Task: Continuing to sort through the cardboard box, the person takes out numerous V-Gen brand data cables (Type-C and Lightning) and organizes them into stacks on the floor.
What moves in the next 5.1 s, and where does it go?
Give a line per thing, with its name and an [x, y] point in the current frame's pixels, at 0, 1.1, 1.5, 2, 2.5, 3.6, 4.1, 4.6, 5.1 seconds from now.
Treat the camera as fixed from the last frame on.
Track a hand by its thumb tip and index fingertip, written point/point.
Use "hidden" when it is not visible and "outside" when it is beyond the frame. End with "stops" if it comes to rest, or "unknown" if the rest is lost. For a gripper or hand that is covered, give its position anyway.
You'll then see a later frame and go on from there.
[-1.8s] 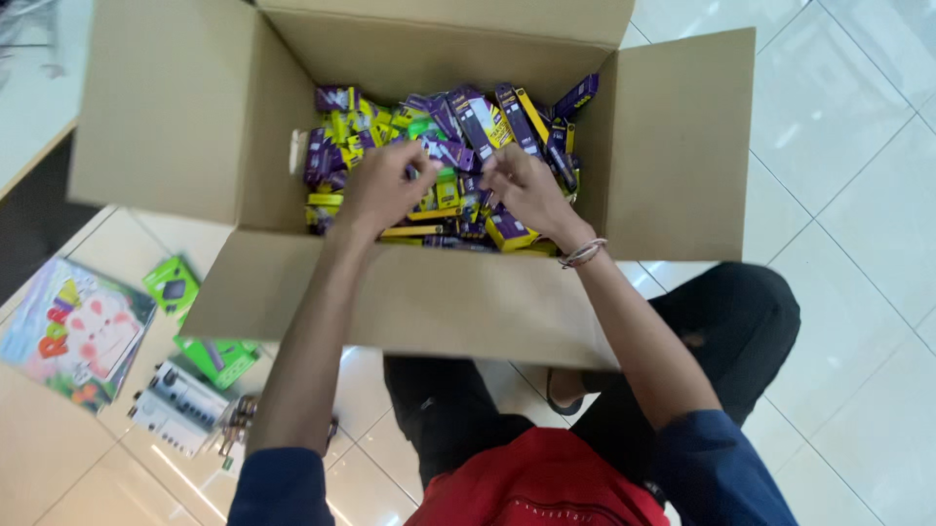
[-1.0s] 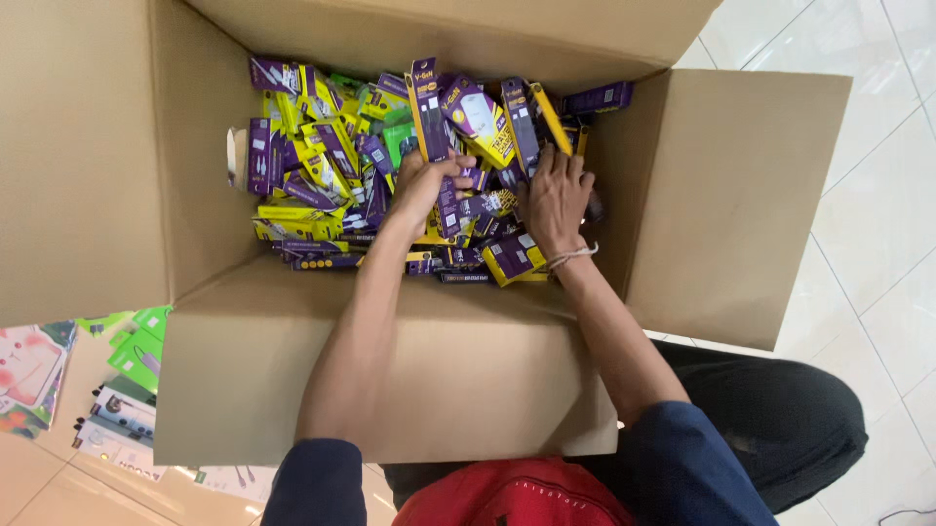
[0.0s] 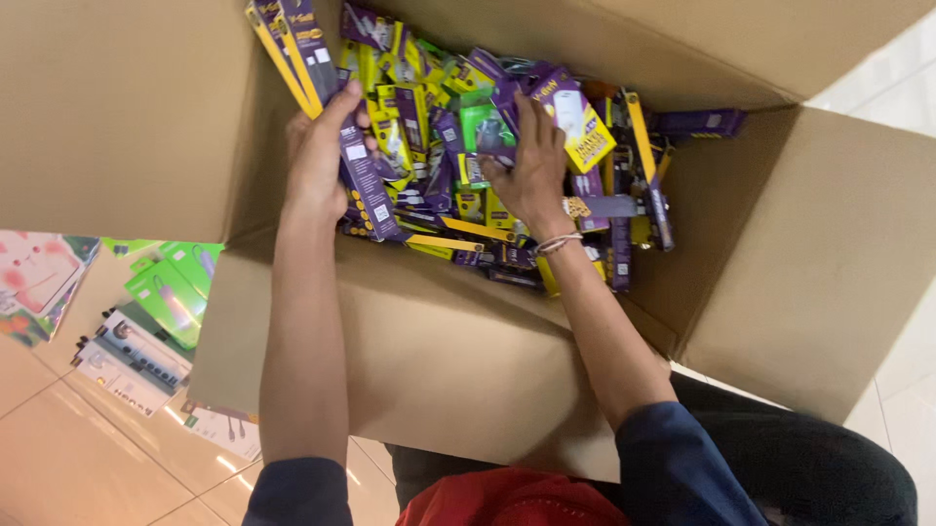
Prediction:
bunch of purple V-Gen cable boxes: [333, 117] [320, 128] [325, 126] [327, 122] [382, 125] [359, 124] [391, 120] [408, 135] [404, 144]
purple Type-C cable box: hidden [379, 180] [464, 161] [485, 119] [352, 116] [366, 122] [398, 118] [415, 141] [417, 147]
purple Type-C cable box: hidden hidden hidden hidden hidden [494, 179] [533, 146] [452, 136] [454, 142]
left hand: [362, 90]/[362, 104] [366, 131]/[356, 138] [366, 122]/[360, 130] [353, 98]/[347, 114] [413, 119]/[409, 93] [326, 62]/[376, 106] [401, 85]/[421, 117] [403, 94]/[439, 100] [403, 114]/[434, 113]
right hand: [485, 164]/[518, 102] [388, 217]/[403, 226] [480, 145]/[441, 163] [492, 126]/[500, 122] [412, 178]/[415, 168] [535, 202]/[531, 193] [571, 100]/[585, 114] [469, 45]/[433, 77] [458, 138]/[447, 113]

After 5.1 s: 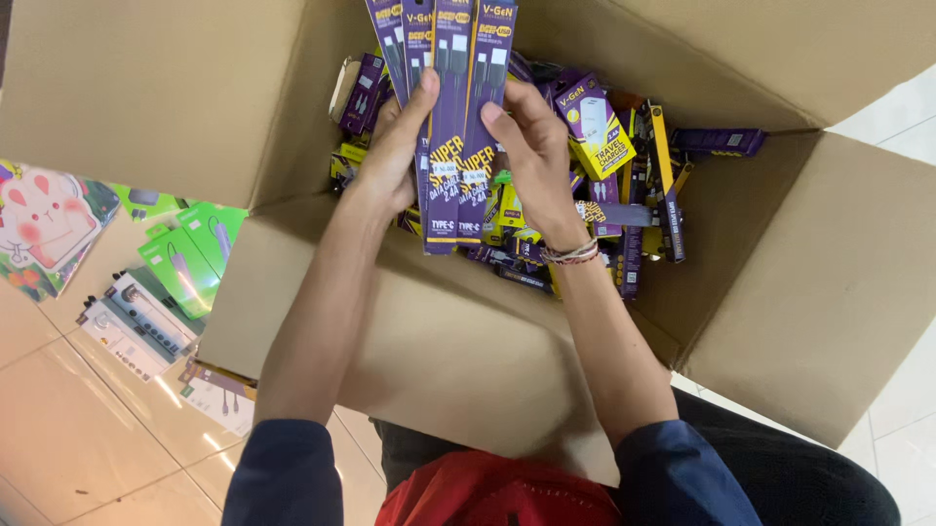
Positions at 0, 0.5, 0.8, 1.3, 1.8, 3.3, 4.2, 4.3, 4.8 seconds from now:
bunch of purple V-Gen cable boxes: [436, 117] [438, 265] [401, 424] outside [246, 418] [287, 345] [292, 338] stops
purple Type-C cable box: [446, 124] [457, 269] [420, 431] outside [257, 401] [304, 326] [302, 323] [303, 321] [293, 335]
purple Type-C cable box: [483, 120] [496, 276] [460, 426] outside [271, 390] [315, 318] [315, 312] [317, 312] [305, 323]
left hand: [438, 88]/[464, 95] [441, 239]/[447, 214] [393, 435]/[403, 389] outside [211, 440]/[217, 394] [291, 365]/[267, 351] [304, 355]/[284, 352] [318, 353]/[296, 349] [318, 354]/[298, 346]
right hand: [488, 115]/[479, 92] [485, 294]/[470, 248] [433, 461]/[429, 396] outside [258, 409]/[249, 384] [306, 334]/[306, 320] [307, 328]/[307, 313] [308, 326]/[309, 312] [297, 342]/[296, 326]

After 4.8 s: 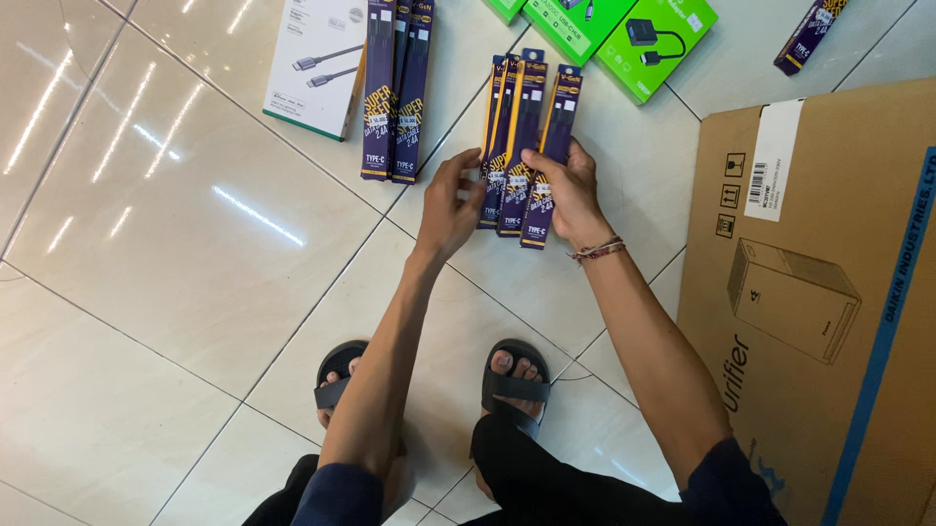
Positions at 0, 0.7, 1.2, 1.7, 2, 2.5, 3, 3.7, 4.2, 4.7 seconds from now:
bunch of purple V-Gen cable boxes: [505, 143] [505, 145] [506, 145] [510, 143] [506, 138] [503, 132] [503, 133] [503, 130] [446, 88] [428, 79]
purple Type-C cable box: [521, 143] [507, 145] [506, 145] [512, 144] [507, 135] [506, 132] [495, 129] hidden hidden hidden
purple Type-C cable box: [551, 155] [536, 157] [529, 162] [535, 164] [530, 157] [548, 135] [513, 134] [505, 127] [450, 87] [431, 83]
left hand: [486, 188]/[481, 154] [485, 245]/[506, 199] [489, 232]/[517, 196] [490, 238]/[510, 194] [486, 231]/[508, 182] [497, 232]/[504, 183] [510, 237]/[502, 178] [485, 160]/[485, 130] [463, 140]/[428, 99] [446, 138]/[413, 94]
right hand: [517, 155]/[533, 142] [503, 155]/[517, 150] [509, 162]/[515, 162] [511, 163]/[517, 164] [507, 150]/[513, 152] [541, 117]/[542, 135] [492, 124]/[507, 120] [494, 137]/[518, 104] [451, 119]/[468, 79] [430, 107]/[436, 71]

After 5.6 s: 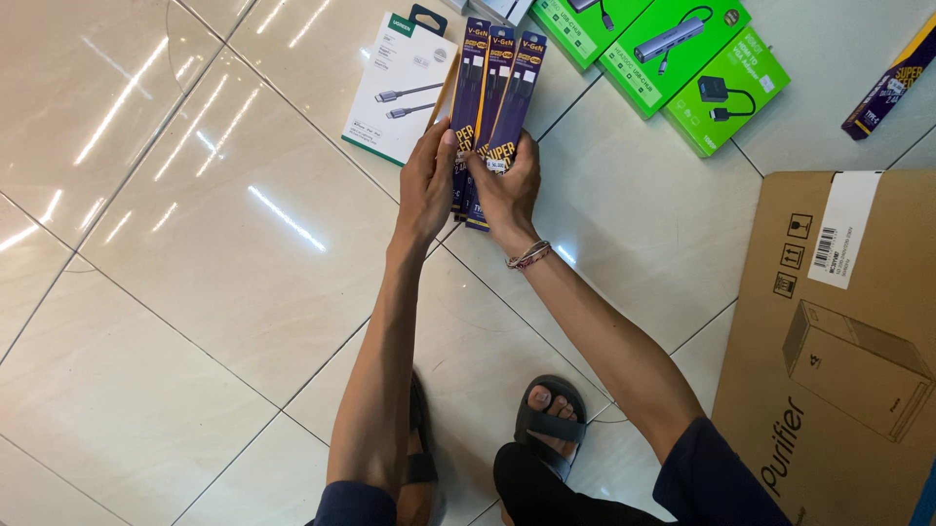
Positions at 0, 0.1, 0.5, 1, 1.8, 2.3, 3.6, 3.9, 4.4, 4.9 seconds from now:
bunch of purple V-Gen cable boxes: [505, 129] [505, 129] [519, 125] [503, 129] [488, 129] [488, 126] [489, 132] [492, 153] [495, 148] [496, 138]
purple Type-C cable box: [507, 129] [510, 129] [530, 125] [504, 129] [492, 130] [491, 126] [490, 135] [492, 156] [496, 148] [498, 141]
stack of purple V-Gen cable boxes: [469, 117] [470, 117] [471, 119] [462, 120] [466, 123] [465, 117] [467, 121] [469, 141] [471, 140] [471, 132]
left hand: [453, 141]/[453, 123] [455, 140]/[451, 121] [466, 143]/[461, 126] [448, 124]/[447, 112] [407, 195]/[425, 173] [408, 204]/[413, 177] [460, 142]/[465, 115] [460, 163]/[469, 133] [452, 158]/[461, 133] [447, 111]/[464, 136]
right hand: [467, 161]/[506, 130] [474, 159]/[505, 134] [485, 155]/[506, 138] [475, 145]/[520, 104] [532, 77]/[556, 44] [488, 44]/[501, 9] [493, 142]/[511, 110] [501, 154]/[518, 125] [528, 142]/[536, 111] [538, 132]/[545, 127]

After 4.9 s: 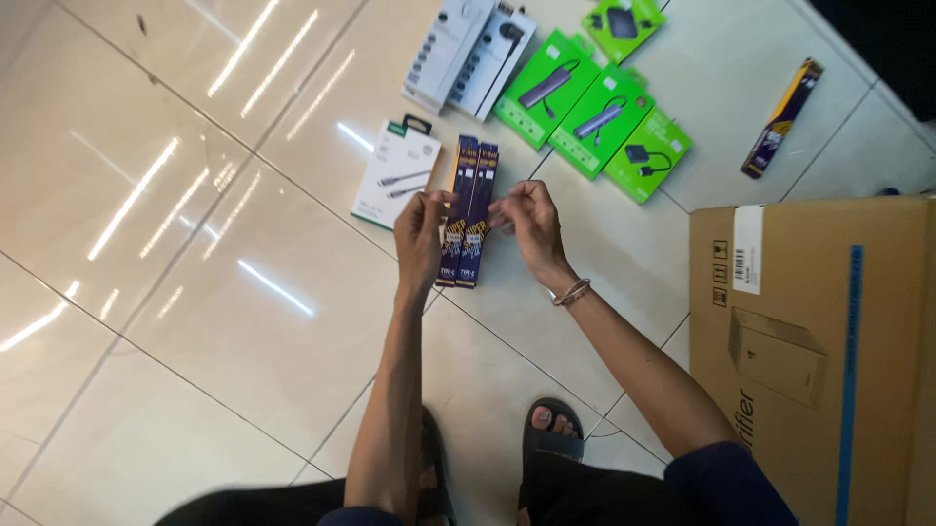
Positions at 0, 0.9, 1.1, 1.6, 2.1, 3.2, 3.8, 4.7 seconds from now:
left hand: [438, 198]/[452, 213] [457, 310]/[458, 296] [452, 308]/[457, 295] [460, 312]/[459, 288] [459, 318]/[454, 292] [441, 319]/[436, 303] [444, 316]/[440, 295] [466, 228]/[486, 255]
right hand: [505, 204]/[511, 199] [452, 180]/[460, 149] [452, 183]/[462, 154] [449, 186]/[459, 155] [460, 269]/[487, 234] [477, 279]/[461, 250] [460, 285]/[441, 256] [513, 264]/[513, 232]

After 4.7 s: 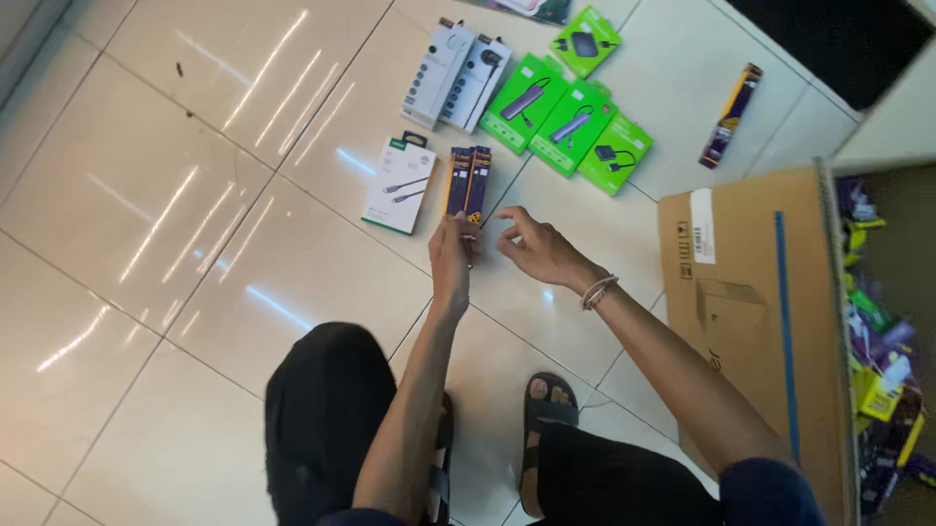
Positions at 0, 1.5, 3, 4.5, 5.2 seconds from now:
bunch of purple and yellow cable boxes: hidden hidden [855, 370] outside outside
long purple cable box: hidden hidden [873, 450] [873, 450] outside
left hand: [459, 219]/[477, 240] [935, 374]/outside [897, 365]/[881, 364] outside outside
right hand: [500, 248]/[500, 222] [920, 413]/[911, 394] [894, 428]/[877, 421] outside outside

